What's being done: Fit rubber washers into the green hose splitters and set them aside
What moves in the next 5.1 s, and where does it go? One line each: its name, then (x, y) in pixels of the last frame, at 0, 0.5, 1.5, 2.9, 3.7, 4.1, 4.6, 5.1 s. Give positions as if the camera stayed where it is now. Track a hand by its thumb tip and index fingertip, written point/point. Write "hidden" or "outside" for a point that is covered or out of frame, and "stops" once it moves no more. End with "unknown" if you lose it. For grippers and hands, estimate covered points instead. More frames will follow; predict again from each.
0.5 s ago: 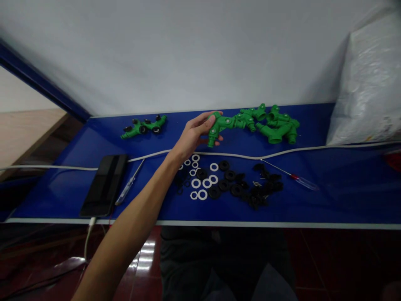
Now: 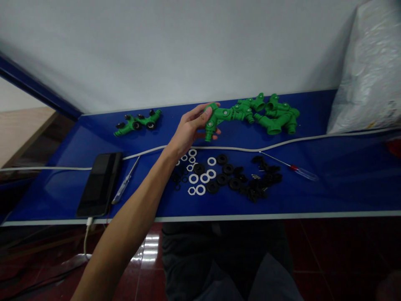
small black valve knob: hidden hidden (228, 102) (223, 112) (227, 117) (226, 119) (224, 126) (222, 124)
left hand: (212, 110)/(220, 105) (210, 106)/(217, 102) (209, 106)/(214, 108) (213, 107)/(212, 109) (220, 116)/(215, 113) (220, 116)/(223, 116) (216, 110)/(219, 123) (218, 110)/(221, 121)

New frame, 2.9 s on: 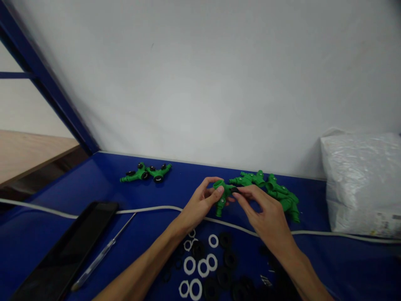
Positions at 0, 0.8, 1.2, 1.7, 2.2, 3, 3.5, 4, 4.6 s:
small black valve knob: (233, 190) (236, 194) (234, 195) (231, 199) (231, 199) (229, 200) (227, 201) hidden hidden
left hand: (226, 187)/(223, 182) (231, 196)/(225, 187) (231, 196)/(232, 192) (228, 189)/(228, 197) (230, 190)/(230, 196) (228, 190)/(225, 198) (230, 191)/(227, 200) (233, 199)/(227, 188) (231, 196)/(226, 191)
right hand: (236, 195)/(235, 196) (238, 198)/(237, 203) (237, 200)/(233, 200) (242, 210)/(226, 206) (233, 200)/(232, 209) (236, 207)/(229, 207) (232, 206)/(230, 212) (229, 201)/(231, 208) (269, 275)/(260, 273)

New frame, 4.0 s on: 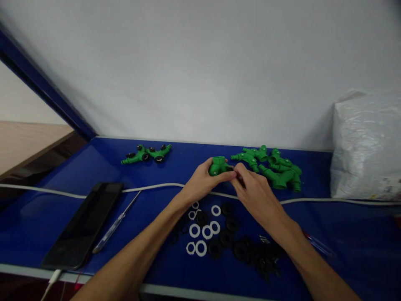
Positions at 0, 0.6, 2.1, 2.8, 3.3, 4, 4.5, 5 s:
screwdriver with red and clear handle: (306, 237) hidden hidden hidden hidden hidden hidden (261, 186)
tiny metal screw: hidden (260, 237) (232, 175) (232, 181) hidden hidden hidden hidden
left hand: (234, 172)/(228, 163) (231, 169)/(227, 165) (231, 170)/(231, 170) (236, 178)/(228, 177) (237, 179)/(232, 171) (231, 174)/(228, 168) stops
right hand: (230, 175)/(232, 181) (267, 235)/(259, 234) (237, 176)/(234, 178) (231, 182)/(235, 179) (234, 179)/(238, 178) unknown

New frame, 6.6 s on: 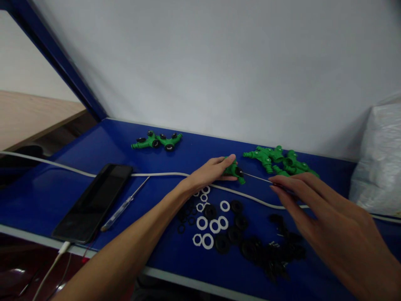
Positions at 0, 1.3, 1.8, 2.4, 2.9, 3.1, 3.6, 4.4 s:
screwdriver with red and clear handle: (274, 183) (265, 172) (264, 171) (262, 174) (263, 178) (263, 180) (268, 182) (267, 178)
left hand: (236, 155)/(240, 166) (225, 150)/(235, 163) (228, 151)/(236, 165) (232, 149)/(238, 165) (233, 148)/(239, 167) (233, 150)/(238, 163) (236, 152)/(241, 167) (237, 153)/(240, 168)
right hand: (289, 195)/(270, 181) (268, 174)/(260, 166) (269, 173)/(258, 174) (291, 181)/(258, 175) (301, 197)/(261, 182) (308, 202)/(262, 181) (299, 201)/(265, 186) (292, 189)/(265, 177)

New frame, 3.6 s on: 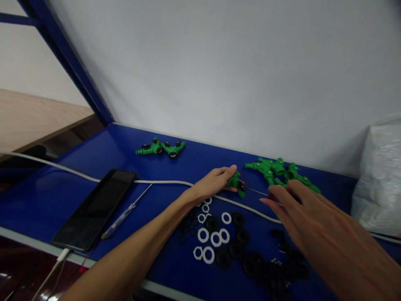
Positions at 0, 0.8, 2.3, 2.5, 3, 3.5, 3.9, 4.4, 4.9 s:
screwdriver with red and clear handle: (271, 196) (270, 192) hidden (269, 193) (270, 194) (270, 194) (266, 194) (262, 193) (261, 198)
right hand: (302, 218)/(268, 200) (295, 206)/(268, 192) unknown

